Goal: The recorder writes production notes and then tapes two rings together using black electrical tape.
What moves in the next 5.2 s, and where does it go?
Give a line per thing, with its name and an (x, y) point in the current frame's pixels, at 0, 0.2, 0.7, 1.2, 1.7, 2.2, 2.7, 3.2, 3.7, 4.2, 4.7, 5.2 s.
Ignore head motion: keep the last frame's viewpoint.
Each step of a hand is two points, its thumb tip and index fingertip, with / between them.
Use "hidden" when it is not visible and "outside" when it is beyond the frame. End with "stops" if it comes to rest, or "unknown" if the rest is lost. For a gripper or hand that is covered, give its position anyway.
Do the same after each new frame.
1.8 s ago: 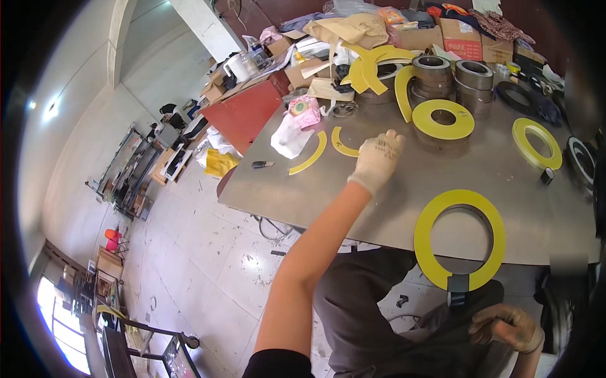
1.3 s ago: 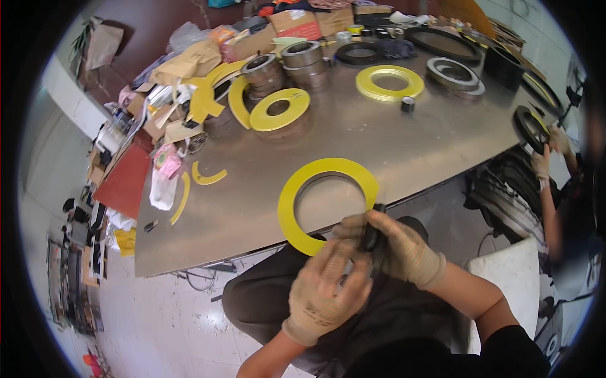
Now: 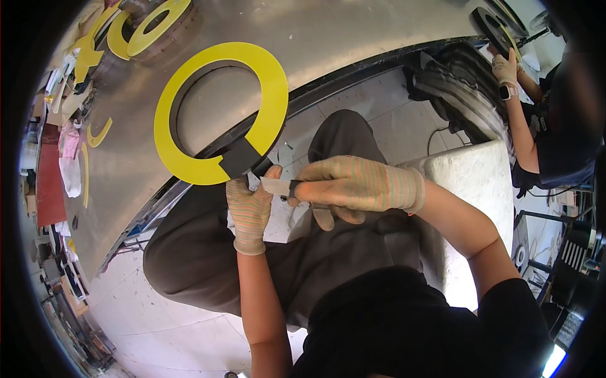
yellow-faced metal ring: (221, 113) (221, 113) (221, 113) (221, 113) (221, 113) (221, 113) (221, 113) (221, 113) (221, 116) (224, 89) (230, 89) (223, 88)
black-handled knife: (295, 189) (289, 185) (279, 177) (279, 173) (286, 183) (290, 146) (297, 68) (304, 13) stops
black electrical tape roll: (258, 173) (259, 173) (255, 173) (257, 173) (262, 174) (280, 177) (271, 192) (298, 198) (340, 64) (235, 118) (271, 77) (274, 84)
left hand: (280, 173)/(256, 151) (275, 173)/(254, 152) (273, 172)/(247, 145) (276, 167)/(264, 155) (282, 169)/(268, 155) (295, 180)/(279, 165) (294, 201)/(272, 161) (304, 208)/(300, 163) (304, 137)/(263, 123) (220, 168)/(211, 126) (272, 154)/(254, 115) (259, 155)/(246, 115)
right hand: (303, 194)/(303, 207) (292, 187)/(294, 204) (284, 179)/(281, 195) (284, 178)/(284, 198) (297, 188)/(297, 206) (294, 186)/(292, 179) (325, 39)/(327, 27) (346, 190)/(340, 175) (336, 118)/(332, 93) (254, 145)/(244, 120) (289, 98)/(283, 82) (291, 129)/(294, 91)

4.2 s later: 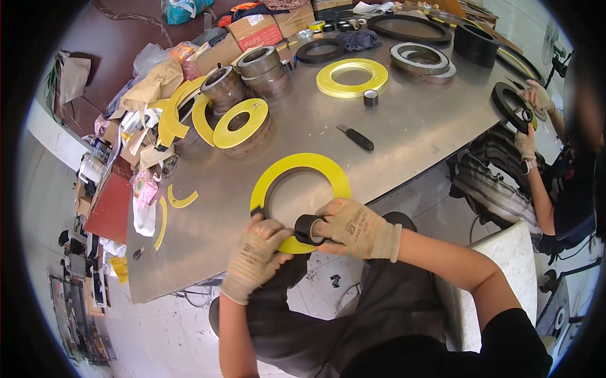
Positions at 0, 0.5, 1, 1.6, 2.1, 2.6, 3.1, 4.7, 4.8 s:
yellow-faced metal ring: (300, 203) (304, 205) (300, 205) (306, 208) (306, 208) (306, 208) (312, 204) (311, 209) (310, 211)
black electrical tape roll: (309, 230) (334, 201) (337, 206) (338, 228) (341, 281) (330, 279) (334, 269) (335, 256) (335, 256)
left hand: (292, 260)/(289, 230) (332, 255)/(322, 227) (322, 255)/(316, 227) (324, 257)/(301, 223) (344, 305)/(334, 302) (328, 258)/(313, 256) (326, 239)/(313, 238) (318, 262)/(312, 235) (317, 264)/(312, 238)
right hand: (320, 249)/(315, 231) (346, 218)/(343, 206) (347, 240)/(350, 213) (343, 258)/(353, 235) (345, 306)/(351, 285) (336, 303)/(332, 283) (338, 291)/(337, 271) (349, 239)/(331, 221) (348, 244)/(331, 225)

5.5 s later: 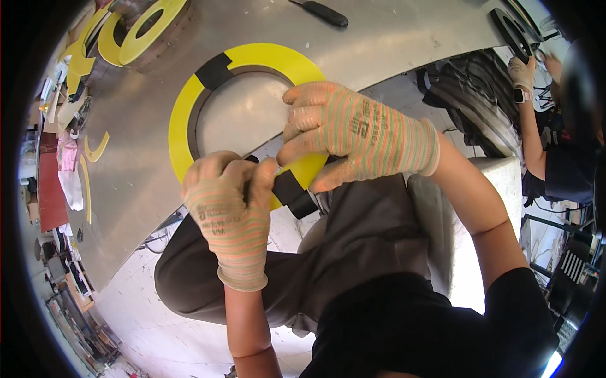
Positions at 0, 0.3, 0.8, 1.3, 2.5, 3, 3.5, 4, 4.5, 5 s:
yellow-faced metal ring: (251, 128) (252, 128) (255, 133) (258, 156) (258, 155) (249, 159) (241, 157) (250, 157) (249, 156) (247, 164)
black electrical tape roll: (304, 204) (304, 204) (303, 201) (275, 175) (281, 169) (279, 185) (268, 188) (261, 189) (318, 233) (267, 182)
left hand: (269, 167)/(248, 170) (235, 209)/(261, 200) (241, 176)/(263, 175) (244, 204)/(265, 195) (245, 203)/(265, 186) (251, 213)/(266, 201) (240, 211)/(257, 196) (237, 208)/(257, 190) (233, 198)/(255, 197) (252, 219)/(259, 198)
right hand: (320, 193)/(292, 156) (323, 193)/(292, 158) (320, 235)/(316, 197) (291, 198)/(275, 168) (289, 193)/(272, 160) (337, 193)/(326, 195) (266, 146)/(263, 176) (262, 166)/(254, 181) (315, 250)/(323, 251) (333, 193)/(306, 173)

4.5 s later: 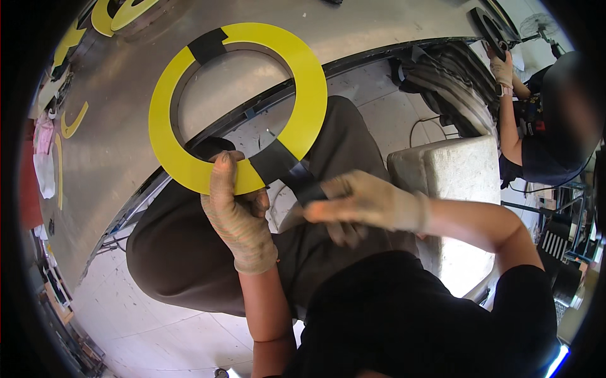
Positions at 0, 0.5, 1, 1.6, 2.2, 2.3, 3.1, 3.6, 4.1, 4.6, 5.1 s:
yellow-faced metal ring: (238, 109) (236, 115) (230, 116) (239, 123) (244, 124) (239, 125) (244, 123) (236, 125) (241, 122) (242, 123) (238, 120)
black electrical tape roll: (309, 192) (255, 137) (316, 190) (258, 141) (265, 147) (254, 139) (315, 157) (251, 138) (311, 152) (258, 137) (270, 142)
left hand: (218, 154)/(239, 159) (238, 175)/(243, 160) (226, 167)/(241, 155) (231, 181)/(239, 165) (232, 178)/(247, 168) (222, 178)/(235, 165) (227, 178)/(239, 165) (247, 179)/(244, 158) (235, 177)/(243, 164) (238, 182)/(246, 165) (223, 180)/(234, 167)
right hand: (309, 205)/(313, 214) (325, 144)/(294, 131) (330, 216)/(317, 216) (350, 141)/(328, 151) (295, 170)/(280, 154) (280, 161)/(261, 139) (296, 182)/(295, 182) (337, 133)/(317, 135) (301, 179)/(292, 174) (367, 115)/(330, 127) (291, 172)/(283, 160)

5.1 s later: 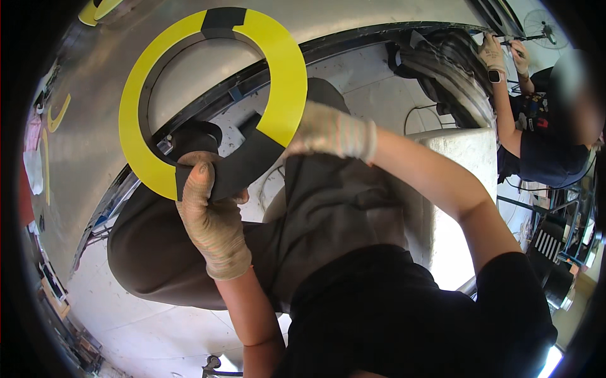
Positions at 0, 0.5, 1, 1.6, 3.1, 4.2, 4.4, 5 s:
yellow-faced metal ring: (213, 104) (203, 106) (204, 107) (196, 109) (187, 112) (194, 115) (195, 119) (181, 120)
black electrical tape roll: (252, 127) (225, 118) (240, 116) (210, 117) (209, 123) (271, 174) (215, 131) (192, 119)
left hand: (196, 170)/(210, 154) (223, 169)/(216, 145) (196, 173)/(203, 148) (210, 163)/(208, 137) (166, 195)/(182, 157) (178, 184)/(188, 163) (189, 200)/(193, 165) (194, 171)/(198, 147)
right hand: (273, 159)/(266, 146) (326, 92)/(293, 108) (262, 150)/(253, 140) (241, 84)/(232, 117) (246, 149)/(219, 108) (273, 195)/(282, 187) (249, 160)/(224, 132) (235, 132)/(212, 131)

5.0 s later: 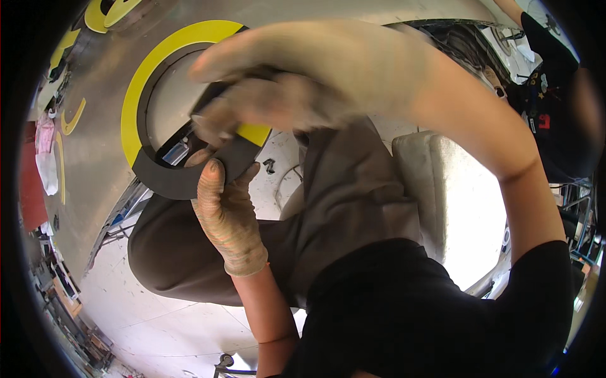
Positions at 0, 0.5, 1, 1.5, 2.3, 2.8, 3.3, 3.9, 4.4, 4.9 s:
yellow-faced metal ring: (199, 110) (201, 108) (199, 105) (207, 101) (198, 101) (205, 100) (194, 110) (211, 106) (214, 99) (211, 110)
black electrical tape roll: (214, 104) (235, 131) (220, 124) (245, 121) (300, 156) (231, 106) (281, 157) (234, 114) (300, 157) (236, 125)
left hand: (212, 162)/(216, 138) (219, 178)/(220, 161) (223, 170)/(224, 144) (218, 167)/(220, 146) (192, 165)/(201, 150) (219, 168)/(221, 138) (203, 166)/(207, 137) (211, 165)/(222, 140) (214, 155)/(227, 142) (211, 179)/(216, 160)
right hand: (262, 117)/(234, 118) (260, 144)/(235, 123) (234, 117)/(238, 136) (271, 152)/(258, 129) (317, 179)/(329, 193) (322, 101)/(288, 108) (296, 170)/(305, 184) (384, 80)/(346, 99) (306, 182)/(307, 178) (353, 68)/(318, 85)

